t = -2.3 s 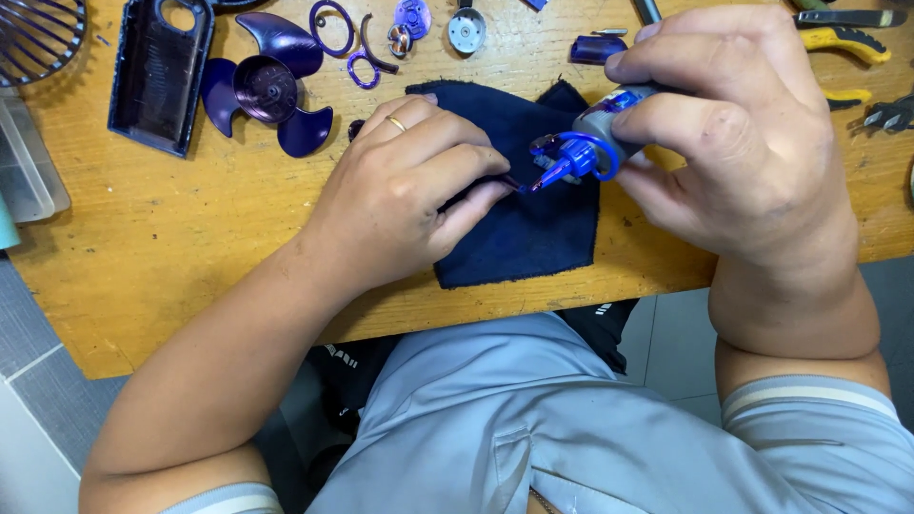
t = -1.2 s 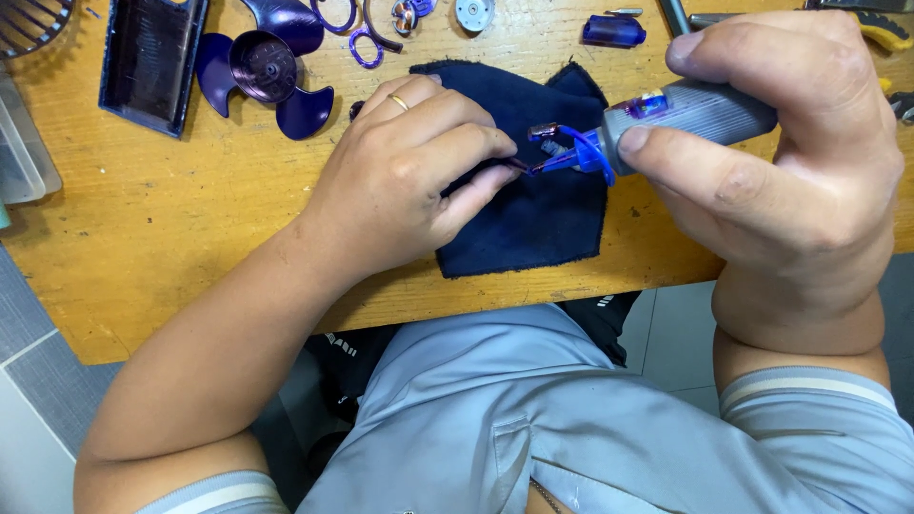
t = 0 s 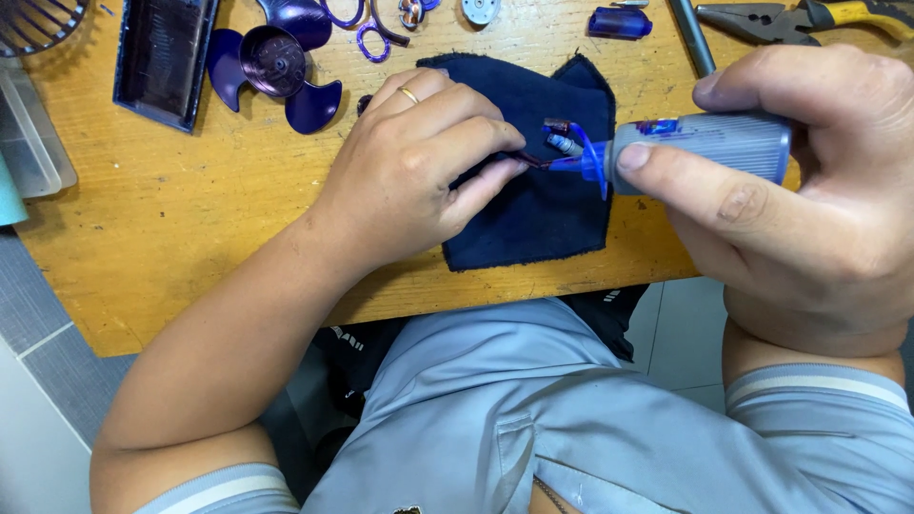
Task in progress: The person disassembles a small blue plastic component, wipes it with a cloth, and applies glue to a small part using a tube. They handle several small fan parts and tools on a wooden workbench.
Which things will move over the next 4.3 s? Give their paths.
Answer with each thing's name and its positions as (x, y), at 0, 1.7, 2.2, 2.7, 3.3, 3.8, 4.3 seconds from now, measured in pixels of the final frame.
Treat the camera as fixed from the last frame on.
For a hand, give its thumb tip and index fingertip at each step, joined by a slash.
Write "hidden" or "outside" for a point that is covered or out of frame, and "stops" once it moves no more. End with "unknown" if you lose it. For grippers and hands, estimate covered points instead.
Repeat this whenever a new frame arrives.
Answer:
grey glue bottle with blue nozzle: (683, 148) hidden hidden (641, 182) (629, 149) (647, 136) (654, 134)

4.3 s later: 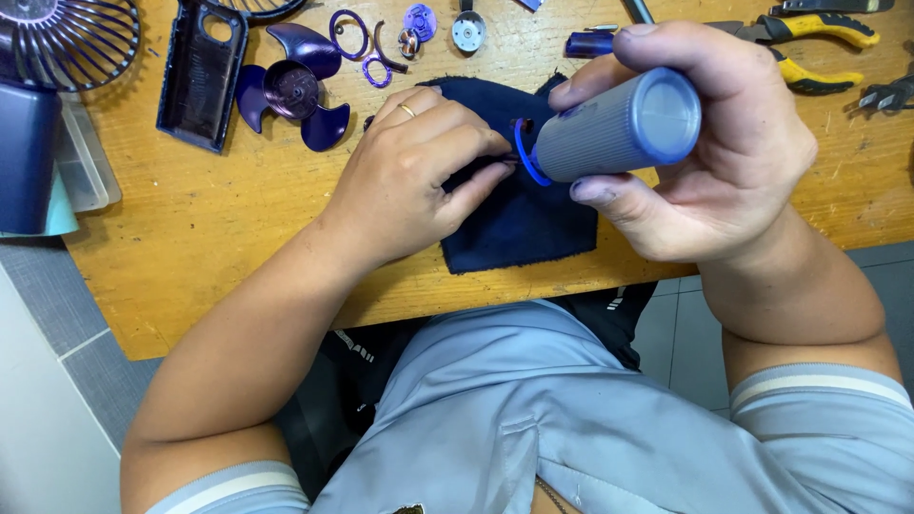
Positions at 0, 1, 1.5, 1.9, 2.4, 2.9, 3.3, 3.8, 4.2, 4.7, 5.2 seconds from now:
right hand: (584, 188)/(642, 38) (584, 186)/(637, 54) (584, 189)/(641, 61) (585, 189)/(642, 63) (584, 188)/(636, 66) (586, 186)/(637, 69) (583, 188)/(630, 70) stops

